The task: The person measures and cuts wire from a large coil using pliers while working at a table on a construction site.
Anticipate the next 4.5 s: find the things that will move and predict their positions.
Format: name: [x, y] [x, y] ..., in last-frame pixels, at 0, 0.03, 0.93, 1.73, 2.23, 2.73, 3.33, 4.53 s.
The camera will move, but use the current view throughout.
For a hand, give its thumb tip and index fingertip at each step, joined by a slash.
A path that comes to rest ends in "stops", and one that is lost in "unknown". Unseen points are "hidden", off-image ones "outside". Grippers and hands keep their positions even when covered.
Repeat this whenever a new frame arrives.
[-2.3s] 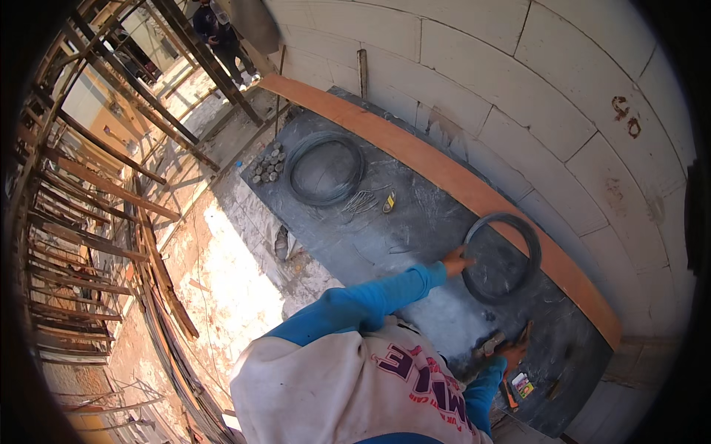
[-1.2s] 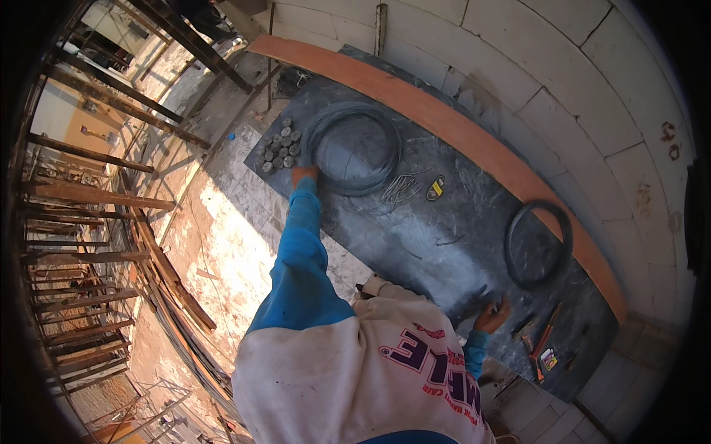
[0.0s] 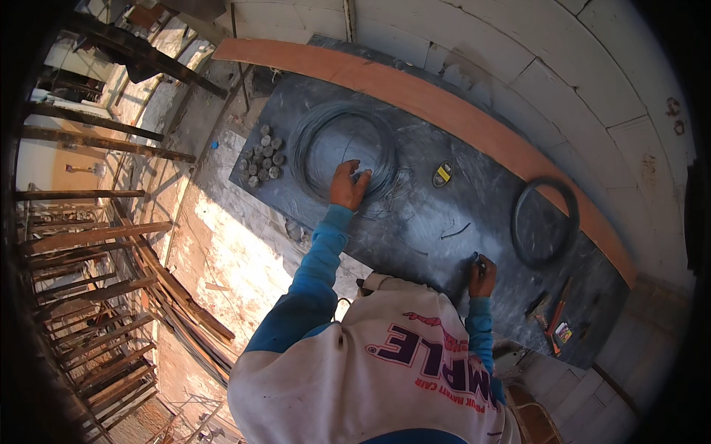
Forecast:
left hand: [370, 174]/[356, 161] [383, 176]/[369, 161] [380, 188]/[378, 174] [333, 129]/[330, 110] [326, 129]/[321, 114] [320, 130]/[314, 114] [320, 130]/[321, 114] [326, 133]/[319, 114]
right hand: [476, 265]/[482, 256] [475, 265]/[482, 255] [435, 233]/[430, 223] [389, 176]/[410, 163] [388, 175]/[409, 167] [382, 169]/[407, 163] [422, 141]/[415, 146] [398, 110]/[416, 98]

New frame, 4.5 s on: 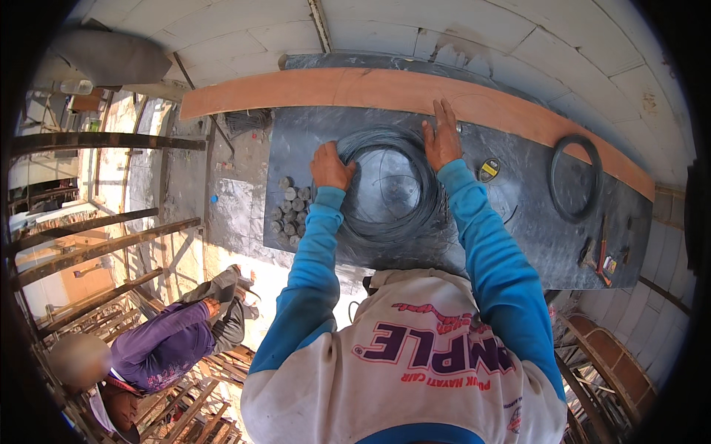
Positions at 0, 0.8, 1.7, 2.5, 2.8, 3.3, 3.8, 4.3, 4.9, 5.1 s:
large thick wire coil: [387, 186] [386, 199] [397, 233] [402, 258] [391, 257] [372, 272] [327, 263] [333, 253] [295, 271] [265, 283]
left hand: [349, 163]/[335, 145] [357, 193]/[349, 167] [369, 253]/[359, 224] [371, 283]/[365, 273] [360, 271]/[348, 275] [314, 301]/[305, 307] [261, 304]/[252, 320] [272, 282]/[257, 293] [209, 318]/[204, 325] [172, 354]/[172, 368]
right hand: [427, 121]/[438, 102] [414, 171]/[418, 154] [437, 224]/[438, 211] [451, 270]/[448, 234] [468, 230]/[465, 207] [443, 242]/[445, 212] [436, 262]/[430, 235] [433, 254]/[428, 243] [444, 228]/[444, 206] [459, 221]/[460, 201]

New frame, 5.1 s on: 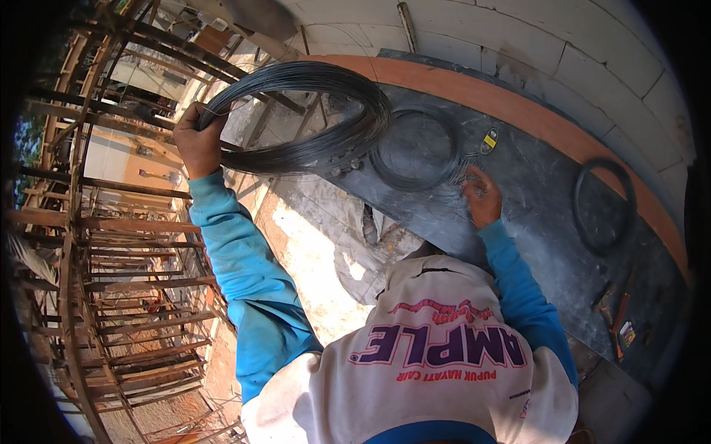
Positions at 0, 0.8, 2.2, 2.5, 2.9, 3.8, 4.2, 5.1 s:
large thick wire coil: [295, 118] [279, 222] [289, 256] [279, 261] [260, 278] [257, 245] [322, 230] [350, 229]
left hand: [224, 108]/[216, 117] [214, 182]/[200, 201] [259, 232]/[236, 240] [238, 237]/[219, 248] [176, 240]/[185, 243] [186, 215]/[199, 207] [277, 201]/[279, 190] [323, 246]/[290, 227]
right hand: [466, 183]/[471, 167] [415, 140]/[412, 136] [440, 107]/[429, 109] [453, 111]/[444, 113] [412, 163]/[406, 162] [383, 196]/[373, 195] [320, 252]/[323, 222] [362, 269]/[354, 245]

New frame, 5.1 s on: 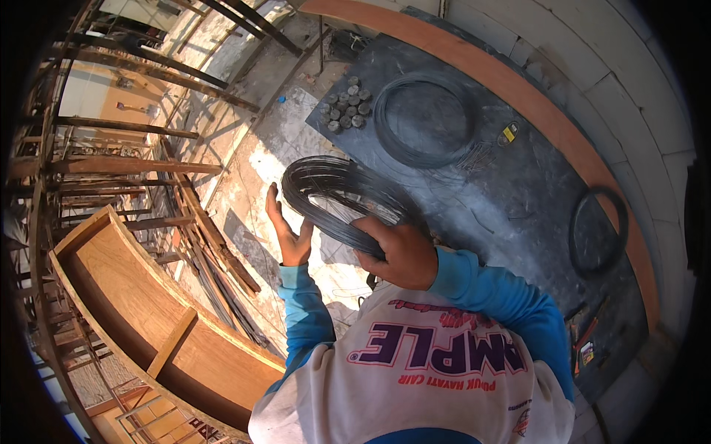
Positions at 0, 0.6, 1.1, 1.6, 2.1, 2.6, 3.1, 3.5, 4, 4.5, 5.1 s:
large thick wire coil: [353, 208] [386, 241] [400, 238] [428, 214] [526, 179] [612, 127] [655, 111] hidden hidden hidden hidden
left hand: [312, 214]/[277, 188] [359, 184]/[381, 190] [384, 168]/[382, 169] [362, 132]/[365, 130] [377, 117]/[377, 116] [387, 114]/[387, 111] [417, 117]/[410, 101] [457, 120]/[455, 102] [523, 106]/[521, 87] [509, 141]/[505, 132] [489, 102]/[490, 113]
right hand: [361, 255]/[356, 228] [419, 280]/[404, 256] [436, 286]/[422, 267] [476, 265]/[476, 242] [576, 239]/[594, 222] unknown

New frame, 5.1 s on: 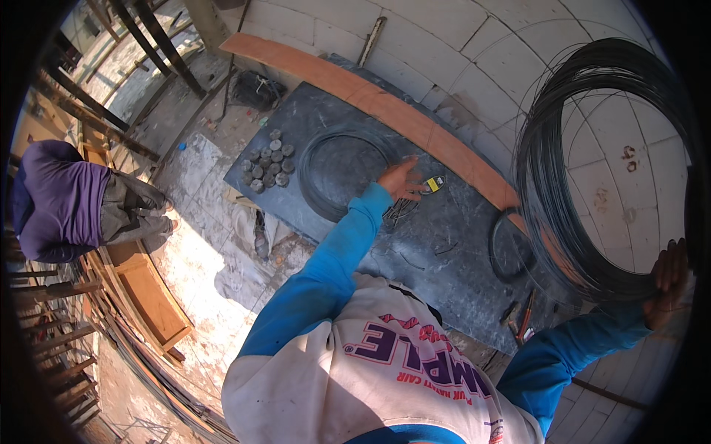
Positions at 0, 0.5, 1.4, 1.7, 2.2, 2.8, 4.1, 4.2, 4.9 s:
large thick wire coil: [612, 171] [613, 173] [515, 234] [482, 265] [436, 292] [429, 321] [438, 289] [428, 286] [426, 284]
left hand: [418, 156]/[411, 162] [399, 142]/[426, 145] [392, 187]/[399, 198] [393, 212]/[387, 226] [352, 244]/[349, 243] [392, 363]/[398, 333] [418, 313]/[419, 315] [420, 315]/[418, 316] [407, 311]/[410, 316]
right hand: [675, 289]/[686, 249] [663, 291]/[682, 247] [553, 267]/[563, 253] [518, 298]/[526, 282] [466, 319]/[462, 302] [438, 352]/[429, 344] [475, 320]/[471, 310] [485, 310]/[486, 301] [513, 307]/[518, 309]

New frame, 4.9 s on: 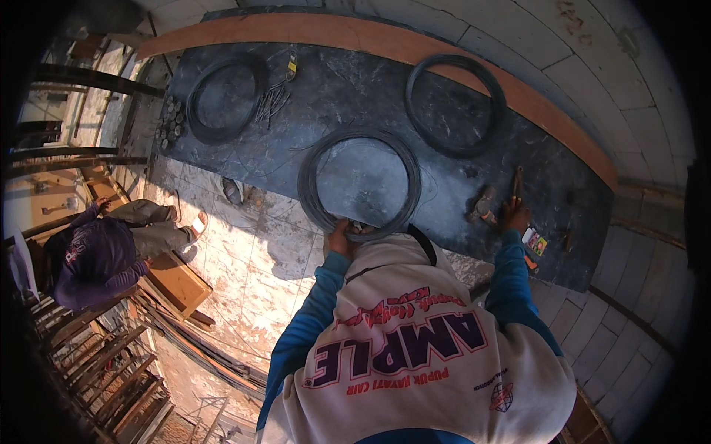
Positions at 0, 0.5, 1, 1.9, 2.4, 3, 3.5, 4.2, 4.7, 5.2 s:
red-handled cutting pliers: [515, 198] [473, 183] [336, 240] [334, 247] [334, 244] [329, 243] [332, 242] [337, 239] [335, 243] [329, 243]
left hand: [344, 220]/[350, 225] [350, 218]/[357, 219] [358, 218]/[361, 215] [364, 219]/[369, 217] [364, 219]/[369, 216] [362, 218]/[368, 216] [359, 220]/[365, 218] [363, 220]/[367, 216] [364, 226]/[368, 220] [362, 233]/[360, 221]
right hand: [507, 201]/[518, 204] [468, 188]/[469, 187] [353, 242]/[355, 242] [344, 239]/[348, 243] [345, 237]/[350, 240] [340, 237]/[349, 240] [342, 239]/[347, 245] [348, 237]/[351, 240] [347, 240]/[349, 245] [338, 240]/[350, 245]

